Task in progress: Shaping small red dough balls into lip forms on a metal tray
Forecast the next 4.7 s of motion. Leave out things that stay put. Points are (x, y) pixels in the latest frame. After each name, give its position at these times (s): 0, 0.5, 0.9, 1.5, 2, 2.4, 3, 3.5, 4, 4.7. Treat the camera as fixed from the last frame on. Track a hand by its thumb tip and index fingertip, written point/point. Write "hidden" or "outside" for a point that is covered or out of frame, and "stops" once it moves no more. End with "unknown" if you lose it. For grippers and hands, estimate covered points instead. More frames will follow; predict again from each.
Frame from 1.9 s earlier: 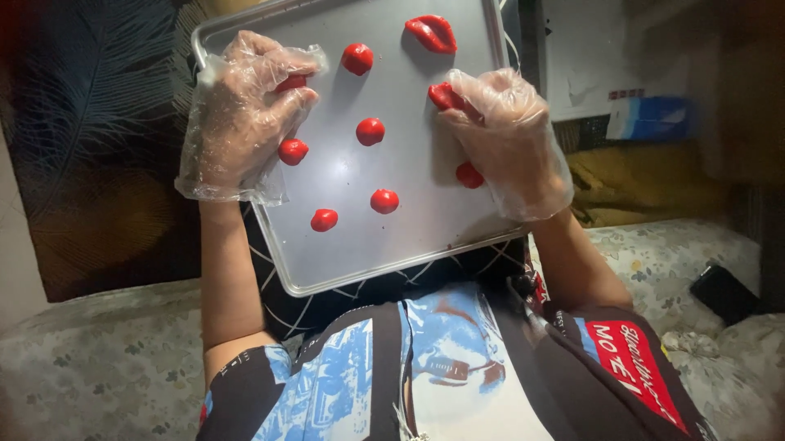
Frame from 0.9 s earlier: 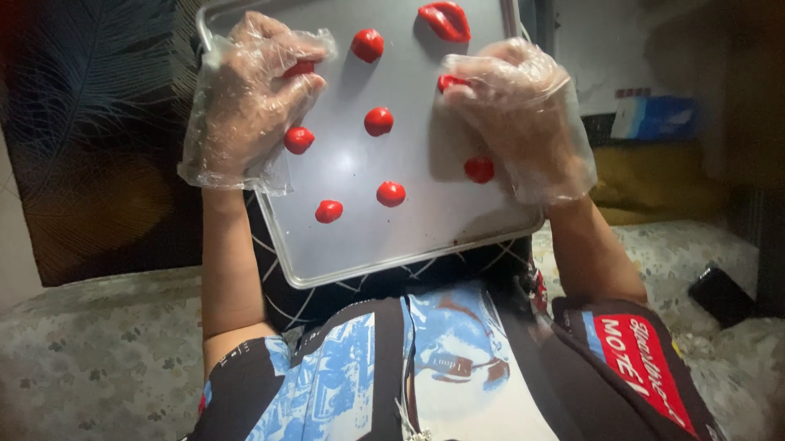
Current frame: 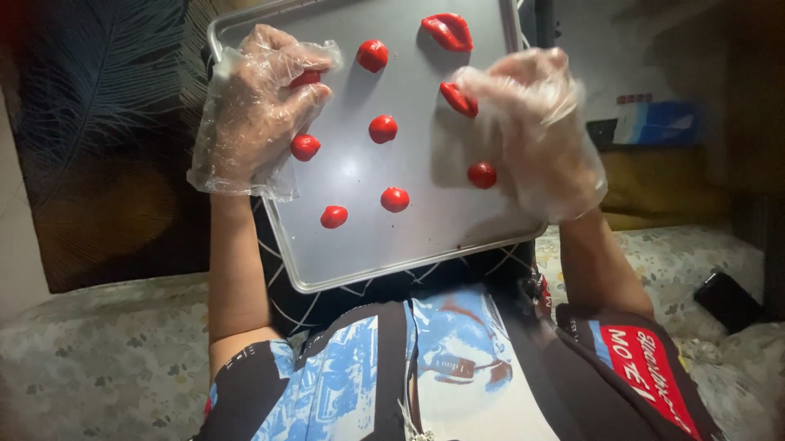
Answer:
right hand: (496, 98)/(469, 75) (482, 141)/(457, 92) (498, 129)/(475, 91) (547, 115)/(488, 79) (498, 91)/(488, 72) (469, 107)/(488, 114) (457, 91)/(460, 93) (505, 138)/(475, 91) (490, 104)/(488, 104) (483, 105)/(490, 83)

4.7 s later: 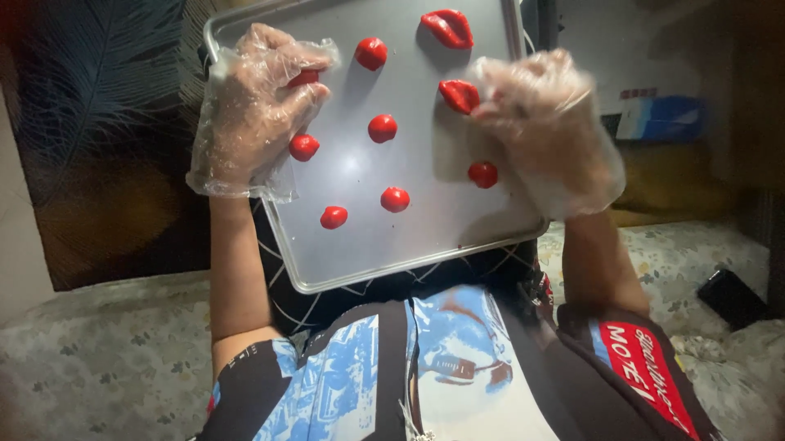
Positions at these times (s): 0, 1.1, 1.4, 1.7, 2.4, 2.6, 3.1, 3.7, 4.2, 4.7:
right hand: (485, 102)/(492, 80) (451, 88)/(479, 57) (438, 77)/(455, 87) (465, 121)/(446, 81) (473, 106)/(475, 76) (475, 110)/(484, 91) (436, 74)/(450, 86) (487, 128)/(470, 101) (469, 113)/(493, 122) (443, 82)/(463, 93)

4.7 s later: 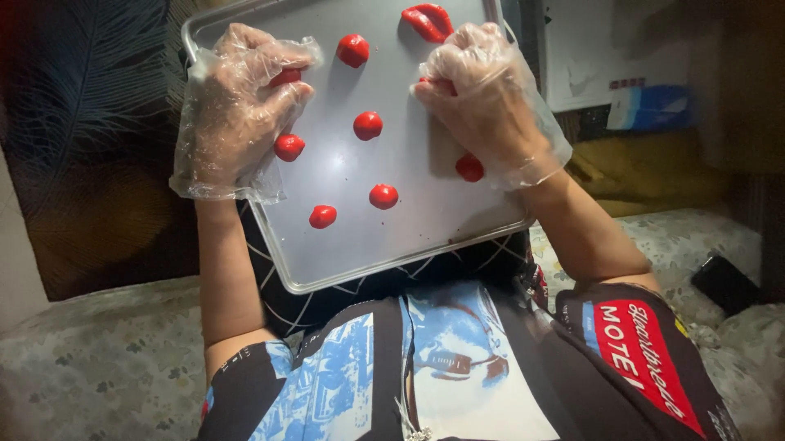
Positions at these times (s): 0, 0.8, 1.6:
right hand: (425, 78)/(445, 88) (425, 134)/(456, 105) (436, 107)/(468, 86)

